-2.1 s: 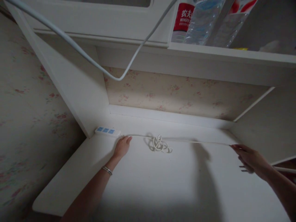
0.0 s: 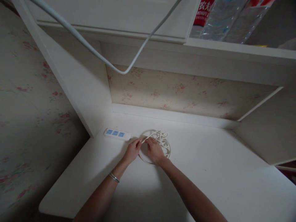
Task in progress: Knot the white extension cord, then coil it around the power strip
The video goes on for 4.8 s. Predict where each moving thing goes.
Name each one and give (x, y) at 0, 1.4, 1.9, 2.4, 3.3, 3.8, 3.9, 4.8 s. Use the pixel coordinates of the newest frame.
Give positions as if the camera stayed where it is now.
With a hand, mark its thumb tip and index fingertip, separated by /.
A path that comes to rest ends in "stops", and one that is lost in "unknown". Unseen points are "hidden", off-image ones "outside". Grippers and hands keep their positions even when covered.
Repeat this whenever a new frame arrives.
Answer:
white extension cord with power strip: (155, 138) (165, 141) (164, 142) (156, 139) (151, 141) (150, 144) (150, 144) (163, 143)
left hand: (141, 142)/(143, 140) (140, 139)/(141, 143) (142, 142)/(145, 140) (145, 138)/(148, 141) (147, 141)/(147, 138) (144, 139)/(145, 141) (144, 140)/(146, 142) (145, 144)/(147, 144)

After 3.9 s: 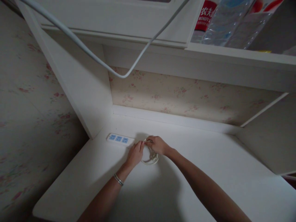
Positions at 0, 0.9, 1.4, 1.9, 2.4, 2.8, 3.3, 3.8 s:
white extension cord with power strip: (149, 148) (163, 147) (165, 148) (151, 145) (149, 144) (149, 141) (148, 143) (147, 143)
right hand: (146, 142)/(146, 144) (207, 162)/(201, 161) (169, 161)/(171, 162) (147, 136)/(147, 144) (151, 139)/(149, 141) (153, 145)/(151, 143) (148, 147)/(145, 139) (150, 138)/(149, 138)

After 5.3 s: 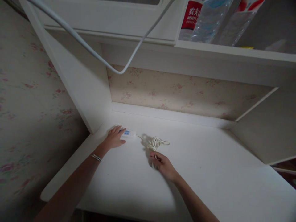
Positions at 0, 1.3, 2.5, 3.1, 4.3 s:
white extension cord with power strip: (151, 142) (135, 121) stops
left hand: (124, 141)/(126, 130) (122, 131)/(118, 127) (150, 155)/(151, 155) (151, 156)/(152, 157) (151, 155)/(152, 154)
right hand: (152, 158)/(150, 156) (155, 150)/(153, 149) (154, 151)/(152, 157) stops

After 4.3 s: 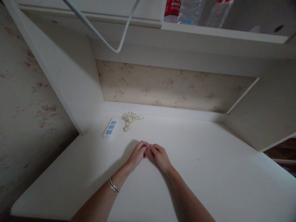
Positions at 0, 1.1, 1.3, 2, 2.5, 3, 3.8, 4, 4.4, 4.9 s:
white extension cord with power strip: (129, 119) (129, 119) (129, 119) (129, 119) (128, 118) (134, 123) (147, 134) (147, 135) (146, 135) (147, 137)
left hand: (146, 149)/(147, 149) (149, 148)/(150, 148) (149, 149)/(150, 148) (144, 145)/(145, 143) (139, 142)/(141, 141) (138, 140)/(140, 140) (143, 141)/(141, 133) (142, 140)/(142, 134) (142, 140)/(143, 136) (143, 141)/(144, 142)
right hand: (150, 145)/(151, 153) (154, 142)/(155, 150) (154, 142)/(155, 149) (149, 138)/(150, 146) (128, 126)/(131, 121) unknown

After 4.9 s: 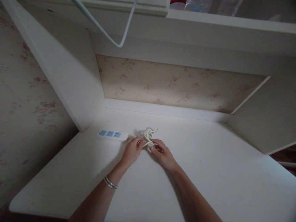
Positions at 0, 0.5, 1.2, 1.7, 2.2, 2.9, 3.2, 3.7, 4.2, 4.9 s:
white extension cord with power strip: (147, 137) (149, 139) (152, 137) (152, 139) (154, 135) (153, 136) (152, 135) (154, 136) (151, 136) (148, 136)
left hand: (144, 141)/(144, 142) (140, 138)/(140, 141) (147, 145)/(147, 146) (148, 149)/(150, 153) (146, 146)/(145, 139) (147, 144)/(148, 141) (146, 144)/(147, 142) (148, 145)/(148, 146) (148, 144)/(149, 150) (148, 143)/(148, 145)
right hand: (152, 149)/(150, 141) (152, 146)/(155, 146) (160, 141)/(161, 140) (160, 144)/(157, 141) (162, 141)/(162, 138) (161, 141)/(160, 137) (156, 145)/(158, 141) (158, 142)/(158, 143) (154, 145)/(155, 143) (151, 144)/(149, 144)

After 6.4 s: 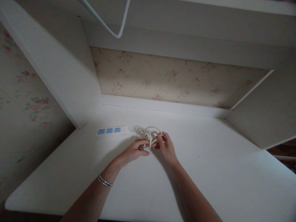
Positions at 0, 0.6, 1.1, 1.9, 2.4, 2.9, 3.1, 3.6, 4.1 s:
white extension cord with power strip: (148, 136) (149, 137) (150, 142) (149, 138) (141, 135) (143, 138) (146, 135) (153, 130) (153, 129)
left hand: (149, 154)/(152, 146) (154, 151)/(147, 135) (145, 138)/(147, 137) (145, 141)/(140, 129) (133, 137)/(136, 138) (127, 129)/(132, 132) (133, 131)/(136, 132) (138, 136)/(141, 135) (136, 135)/(136, 133)
right hand: (158, 136)/(157, 134) (164, 133)/(162, 132) (172, 131)/(169, 130) (156, 136)/(154, 133) (139, 148)/(131, 144) (144, 149)/(145, 145) (150, 144)/(150, 140) (165, 133)/(164, 132) (162, 136)/(166, 129)

